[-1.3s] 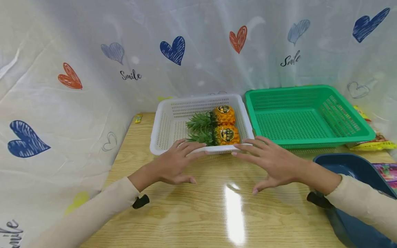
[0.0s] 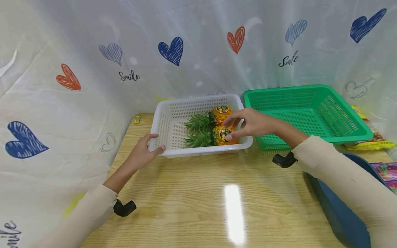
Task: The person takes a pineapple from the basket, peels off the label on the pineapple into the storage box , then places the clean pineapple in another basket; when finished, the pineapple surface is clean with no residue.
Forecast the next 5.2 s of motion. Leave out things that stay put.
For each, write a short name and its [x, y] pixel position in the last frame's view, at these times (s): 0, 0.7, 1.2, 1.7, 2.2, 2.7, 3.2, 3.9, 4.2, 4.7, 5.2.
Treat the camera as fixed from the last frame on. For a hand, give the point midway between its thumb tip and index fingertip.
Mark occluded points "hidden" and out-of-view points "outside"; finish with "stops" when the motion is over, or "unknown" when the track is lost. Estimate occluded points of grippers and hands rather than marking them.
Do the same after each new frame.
right hand: [224, 132] [218, 117] [216, 109] [213, 109] [213, 114] [213, 116] [212, 116] [212, 117] [213, 117] [213, 116] [213, 113]

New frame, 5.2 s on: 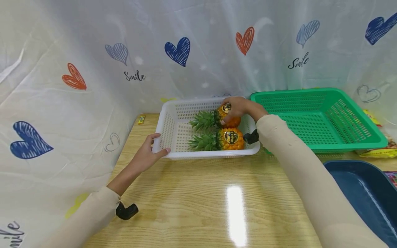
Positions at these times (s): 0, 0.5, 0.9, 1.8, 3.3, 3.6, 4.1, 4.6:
small orange pineapple with green crown: [220, 116] [220, 113] [222, 109] [233, 104] [241, 161] [243, 175] [242, 182] [240, 183]
round black and yellow label: [226, 108] [227, 104] [231, 99] [246, 94] [259, 151] [260, 166] [257, 175] [254, 177]
right hand: [219, 115] [219, 110] [222, 105] [233, 99] [243, 156] [244, 170] [243, 179] [241, 181]

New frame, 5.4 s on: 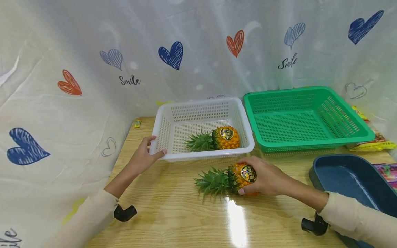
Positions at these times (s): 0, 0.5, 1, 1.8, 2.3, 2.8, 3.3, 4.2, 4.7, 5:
left hand: [158, 143] [151, 137] [185, 155] [222, 175] [225, 182] stops
right hand: [237, 176] [239, 176] [239, 176] [239, 176] [238, 177] [238, 176] [248, 168] [244, 170] stops

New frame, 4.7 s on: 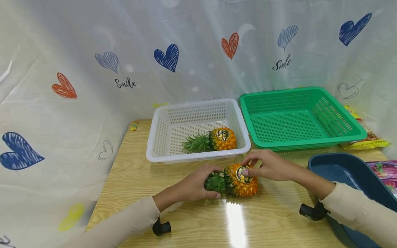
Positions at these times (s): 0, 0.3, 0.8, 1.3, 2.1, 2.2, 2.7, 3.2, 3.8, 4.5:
round black and yellow label: [244, 174] [244, 174] [244, 175] [244, 176] [249, 172] [250, 171] [266, 169] [277, 169] [303, 168] [324, 172]
right hand: [241, 171] [242, 171] [244, 172] [245, 175] [250, 174] [252, 173] [266, 169] [277, 169] [303, 166] [322, 167]

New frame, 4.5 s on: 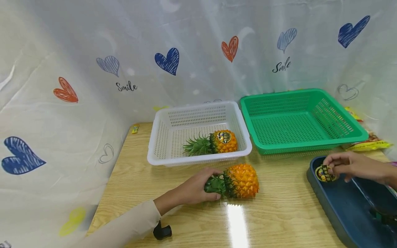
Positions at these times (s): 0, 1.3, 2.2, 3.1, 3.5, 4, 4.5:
right hand: [324, 169] [322, 172] [297, 164] [251, 172] [245, 174] [239, 176] [238, 178]

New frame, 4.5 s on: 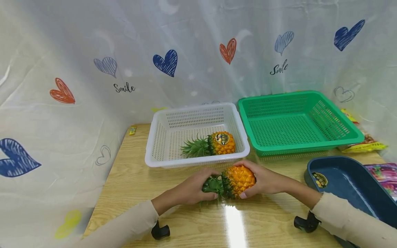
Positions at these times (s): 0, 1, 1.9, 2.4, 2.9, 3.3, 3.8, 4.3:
small orange pineapple with green crown: [230, 183] [231, 183] [250, 184] [264, 173] [274, 152] [281, 133] [284, 121] [284, 112]
left hand: [218, 185] [220, 186] [204, 172] [190, 161] [185, 161] [185, 164] stops
right hand: [236, 179] [237, 181] [257, 178] [272, 168] [282, 146] [289, 129] [291, 116] [291, 107]

